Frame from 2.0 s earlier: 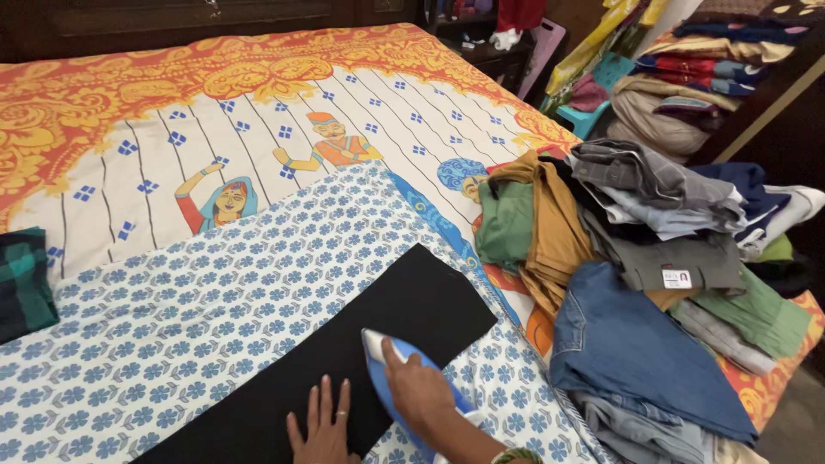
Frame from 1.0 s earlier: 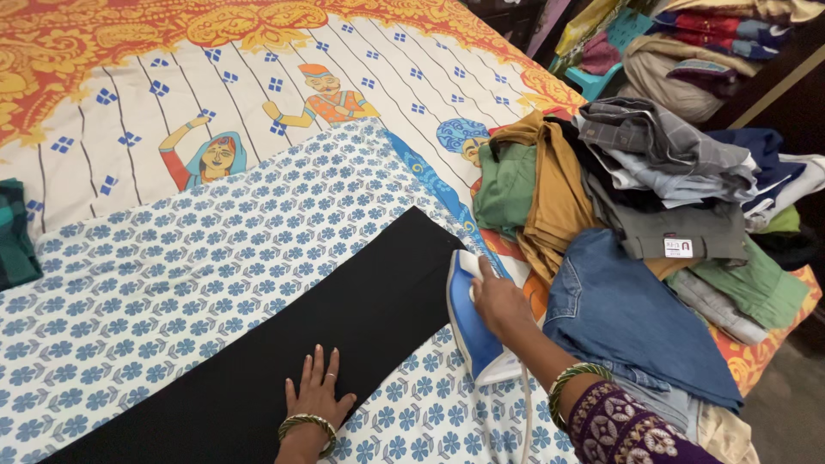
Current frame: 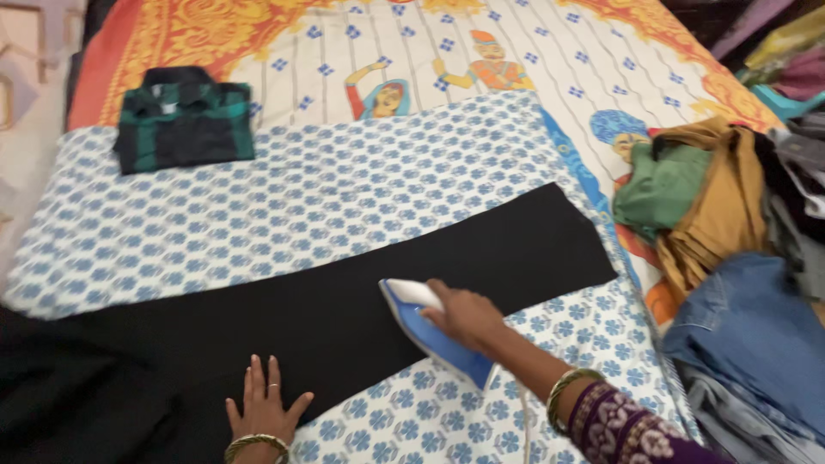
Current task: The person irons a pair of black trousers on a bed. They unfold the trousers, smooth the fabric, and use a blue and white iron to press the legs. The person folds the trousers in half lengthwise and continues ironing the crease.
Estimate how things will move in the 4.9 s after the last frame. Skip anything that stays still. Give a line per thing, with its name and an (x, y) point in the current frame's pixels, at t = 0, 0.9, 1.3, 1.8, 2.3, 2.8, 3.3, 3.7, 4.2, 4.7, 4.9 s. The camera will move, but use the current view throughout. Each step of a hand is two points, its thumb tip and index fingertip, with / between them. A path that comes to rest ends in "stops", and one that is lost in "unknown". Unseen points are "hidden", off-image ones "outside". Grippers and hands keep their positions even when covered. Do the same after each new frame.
blue and white iron: (438, 331) (389, 342) (359, 377) (392, 363) (376, 342) (453, 319) (560, 281) (582, 306) (446, 354) (436, 407) (435, 413)
left hand: (313, 392)/(275, 359) (191, 430)/(181, 397) (181, 446)/(153, 399) outside/(146, 403) (261, 393)/(236, 347) (384, 362)/(368, 322) (450, 345)/(428, 315) (429, 342)/(409, 321) (265, 341)/(258, 323) (275, 389)/(276, 359) (302, 409)/(307, 375)
right hand: (424, 309)/(431, 283) (304, 363)/(321, 332) (256, 417)/(270, 378) (309, 377)/(325, 344) (321, 345)/(345, 326) (421, 291)/(440, 282) (550, 243)/(569, 232) (586, 266)/(607, 263) (422, 409)/(417, 377) outside outside

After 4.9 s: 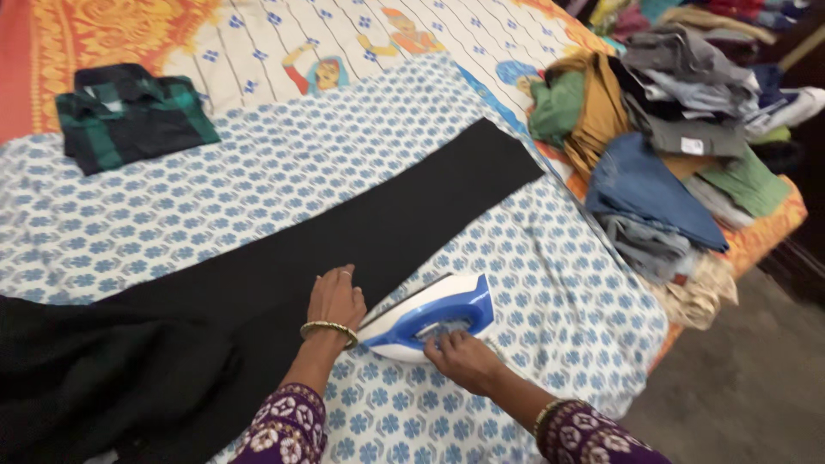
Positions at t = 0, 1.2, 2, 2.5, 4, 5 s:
black trousers: (264, 290) (329, 275) (327, 280) (333, 272) (330, 266) (372, 239)
left hand: (356, 287)/(350, 265) (137, 344)/(57, 377) (120, 292)/(123, 287) (99, 352)/(85, 335) (336, 175)/(345, 181) (406, 227)/(388, 212)
right hand: (448, 357)/(435, 338) (225, 332)/(192, 299) (94, 339)/(110, 295) (223, 247)/(233, 241) (368, 210)/(365, 190) (476, 177)/(479, 164)

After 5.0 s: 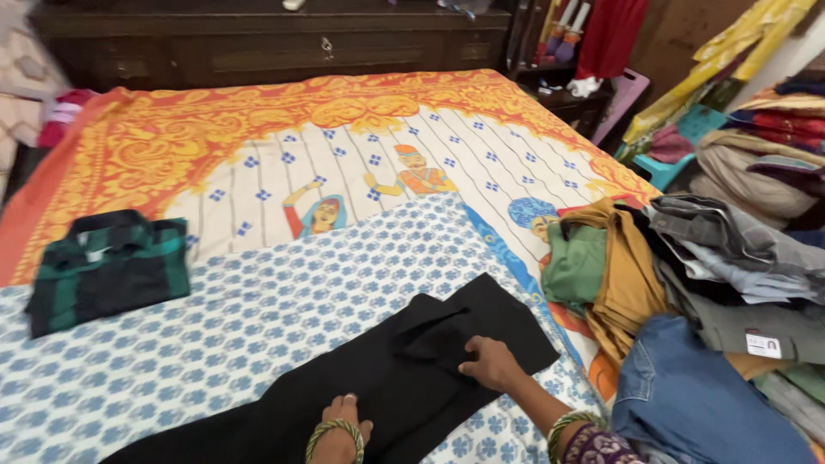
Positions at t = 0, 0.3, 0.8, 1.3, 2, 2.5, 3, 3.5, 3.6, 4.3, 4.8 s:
black trousers: (355, 400) (356, 393) (340, 410) (302, 439) (273, 453) outside outside outside outside outside outside
left hand: (368, 426)/(352, 398) (376, 424)/(358, 396) (369, 403)/(368, 392) (373, 422)/(366, 412) outside/(386, 451) (361, 397)/(353, 387) outside/(390, 455) outside outside outside outside
right hand: (461, 369)/(469, 348) (438, 376)/(426, 333) (490, 329)/(499, 320) (509, 333)/(527, 314) (526, 328)/(534, 328) (517, 259)/(518, 256) (551, 318)/(546, 317) (458, 358)/(454, 351) (409, 393)/(403, 382) outside outside

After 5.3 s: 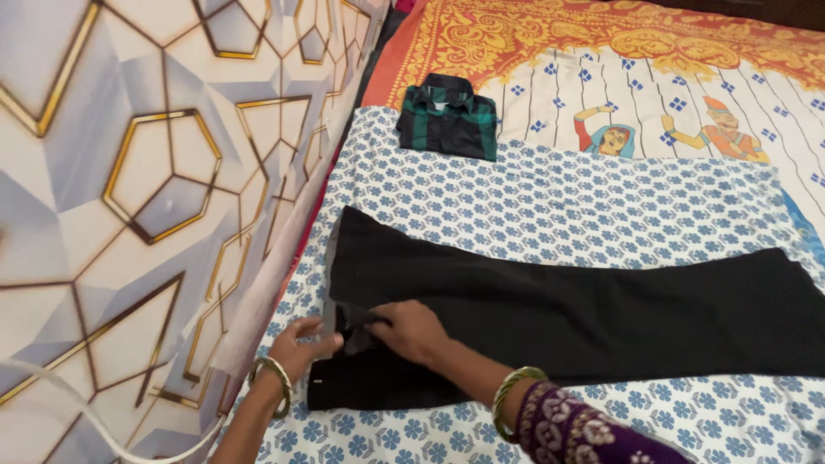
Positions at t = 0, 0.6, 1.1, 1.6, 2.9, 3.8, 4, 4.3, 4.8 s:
black trousers: (528, 322) (531, 323) (537, 320) (515, 312) (521, 329) (512, 342) (494, 331) stops
left hand: (336, 346)/(317, 336) (308, 366)/(305, 367) (333, 383)/(308, 370) (394, 315)/(392, 272) (367, 253)/(366, 249) (381, 240)/(381, 223) (473, 280)/(472, 251) (479, 298)/(464, 267) (559, 319)/(543, 280)
right hand: (369, 329)/(372, 320) (338, 406)/(331, 362) (408, 351)/(396, 341) (481, 299)/(474, 283) (503, 274)/(506, 261) (537, 260)/(543, 251) (508, 283)/(512, 257) (585, 322)/(593, 292) (618, 345)/(616, 313)

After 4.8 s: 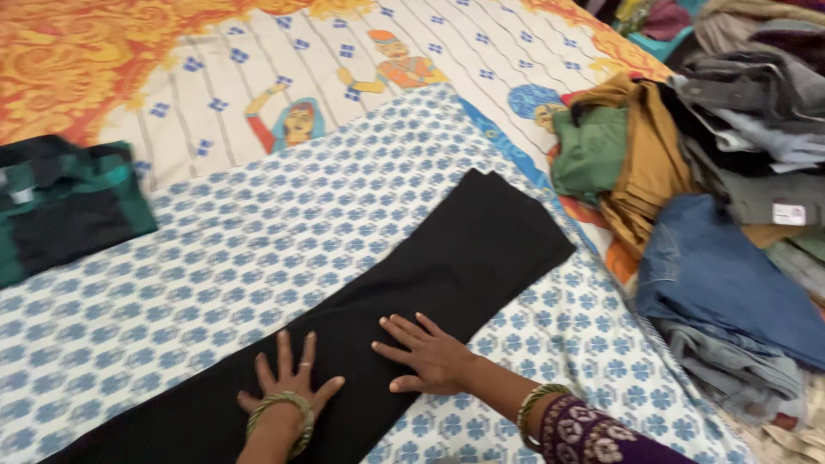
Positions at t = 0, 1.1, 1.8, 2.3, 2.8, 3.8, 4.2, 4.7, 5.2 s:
blue and white iron: outside outside outside outside outside outside outside outside (429, 448)
black trousers: (329, 374) (363, 346) (354, 341) (346, 339) (361, 323) outside stops
left hand: (339, 378)/(305, 339) (310, 331)/(284, 324) (292, 339)/(282, 335) (283, 342)/(265, 342) (267, 342)/(258, 342) (355, 362)/(309, 324) (318, 410)/(279, 371) outside outside
right hand: (395, 382)/(382, 338) (442, 229)/(440, 209) (425, 244)/(415, 228) (447, 228)/(437, 212) (476, 186)/(471, 176) (447, 263)/(446, 236) (372, 384)/(367, 365) outside outside

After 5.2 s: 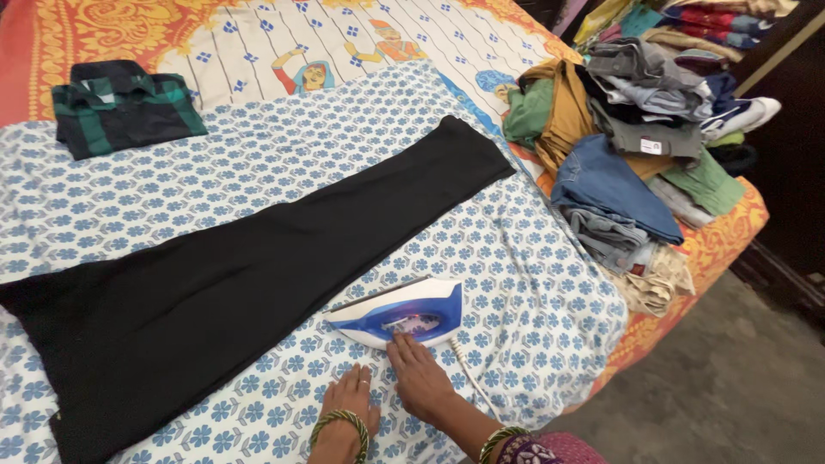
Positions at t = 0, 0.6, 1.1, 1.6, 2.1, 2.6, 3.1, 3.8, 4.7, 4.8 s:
blue and white iron: (402, 316) (401, 319) (402, 297) (327, 252) (243, 313) (259, 292) (199, 345) (215, 361) (225, 321) (206, 324)
left hand: (375, 405)/(362, 366) (356, 386)/(332, 353) (333, 370)/(303, 346) (238, 348)/(204, 333) (178, 400)/(105, 391) (168, 418)/(93, 404) (155, 423)/(127, 447) (133, 435)/(125, 460) (161, 384)/(101, 373) (170, 378)/(112, 367)
right hand: (401, 383)/(394, 341) (407, 358)/(399, 331) (413, 333)/(397, 311) (308, 234)/(324, 223) (209, 332)/(217, 306) (223, 299)/(236, 277) (148, 363)/(170, 334) (188, 391)/(191, 365) (185, 323)/(204, 298) (161, 331)/(182, 304)

